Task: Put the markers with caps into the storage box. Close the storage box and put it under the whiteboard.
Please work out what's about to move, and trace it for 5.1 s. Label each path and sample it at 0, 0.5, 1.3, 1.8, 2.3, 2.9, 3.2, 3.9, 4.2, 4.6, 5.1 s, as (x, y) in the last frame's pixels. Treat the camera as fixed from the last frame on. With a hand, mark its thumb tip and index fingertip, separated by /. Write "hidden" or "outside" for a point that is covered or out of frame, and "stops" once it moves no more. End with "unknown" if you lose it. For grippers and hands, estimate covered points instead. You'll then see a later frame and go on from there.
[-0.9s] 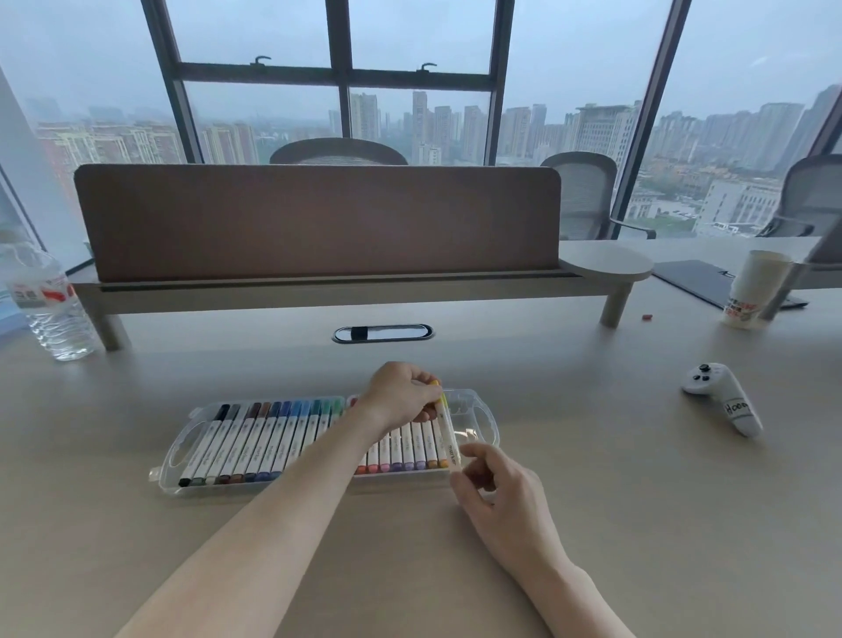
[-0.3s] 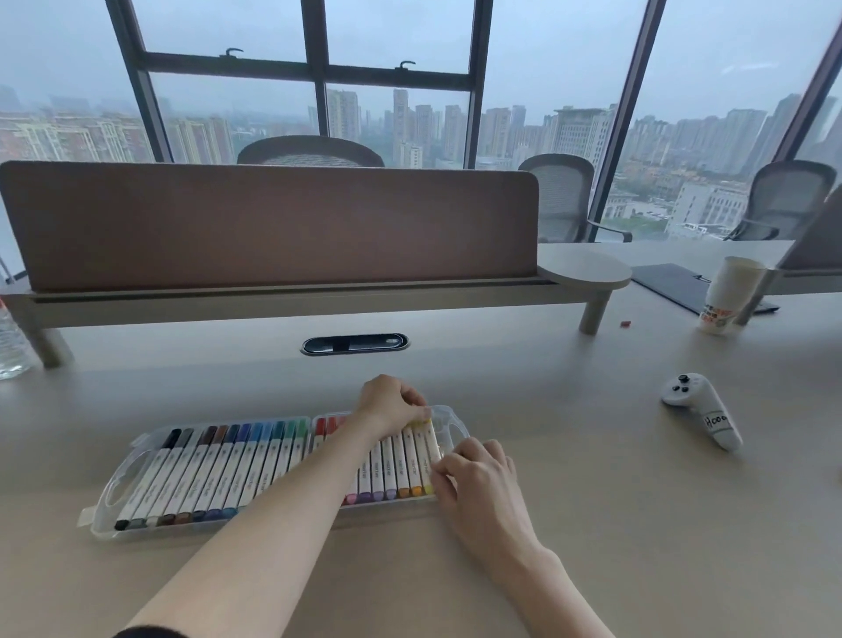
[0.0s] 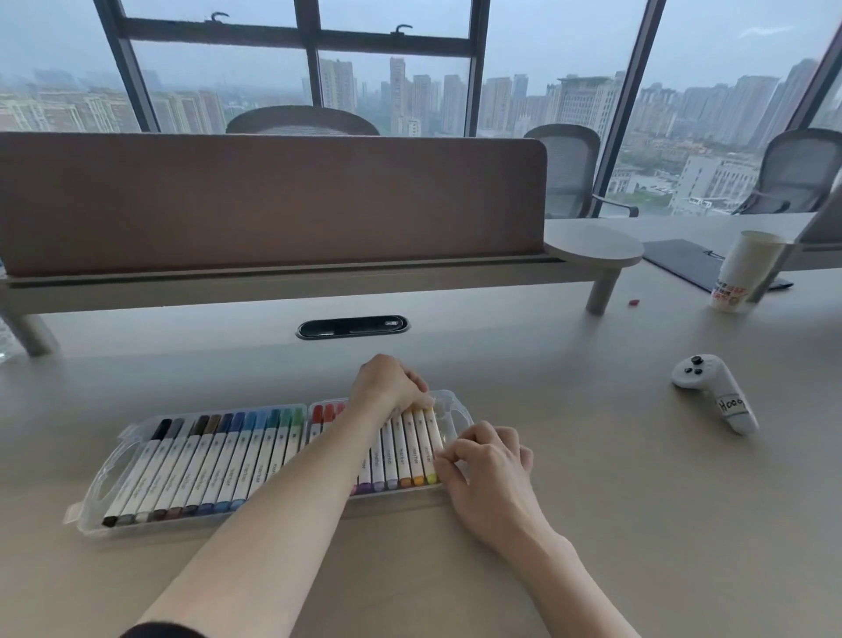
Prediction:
clear plastic marker storage box: (292, 460) (292, 460) (307, 453) (297, 443) (307, 409) (302, 416) (300, 423) (290, 440) (287, 439) (294, 437) (240, 458)
white marker with yellow cap: (435, 439) (434, 433) (434, 433) (409, 368) hidden hidden hidden hidden hidden hidden hidden
left hand: (431, 396)/(424, 391) (366, 389)/(370, 384) (132, 468)/(126, 454) (69, 399)/(121, 385) (306, 359)/(275, 325) (290, 398)/(273, 365) (289, 410)/(257, 370) (240, 389)/(229, 350) (243, 391)/(228, 350) (247, 384)/(232, 346) (184, 383)/(172, 334)
right hand: (438, 450)/(438, 457) (443, 457)/(439, 456) (433, 452)/(454, 432) (453, 380)/(429, 378) (368, 353)/(319, 347) (359, 380)/(335, 356) (353, 394)/(343, 352) (365, 387)/(356, 340) (356, 384)/(342, 337) (359, 378)/(343, 332) (302, 404)/(290, 337)

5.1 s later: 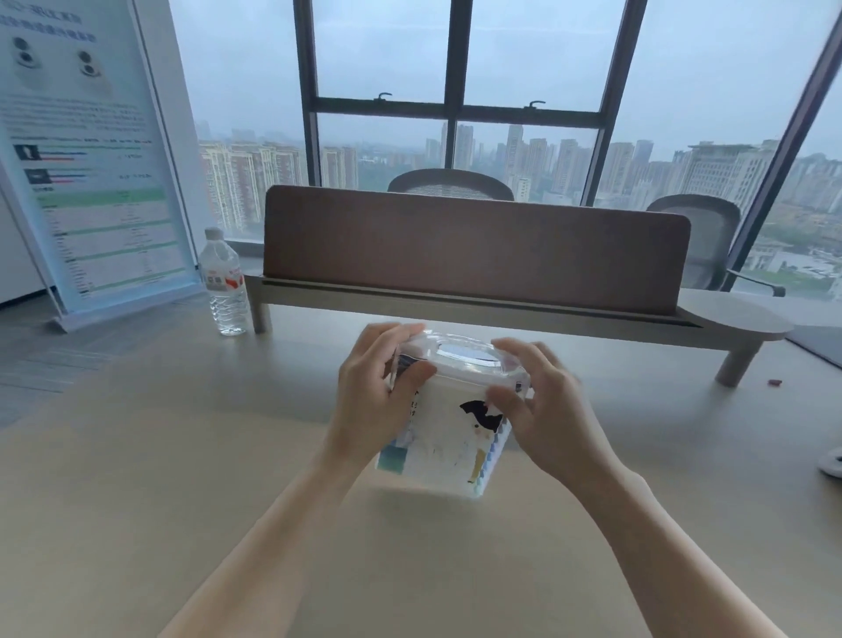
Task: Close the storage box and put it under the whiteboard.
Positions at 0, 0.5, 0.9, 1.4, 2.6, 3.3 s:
clear plastic marker storage box: (449, 413) (206, 431) outside hidden hidden hidden
left hand: (431, 353)/(420, 323) (91, 466)/(20, 466) unknown
right hand: (492, 387)/(491, 339) (316, 407)/(321, 373) outside unknown

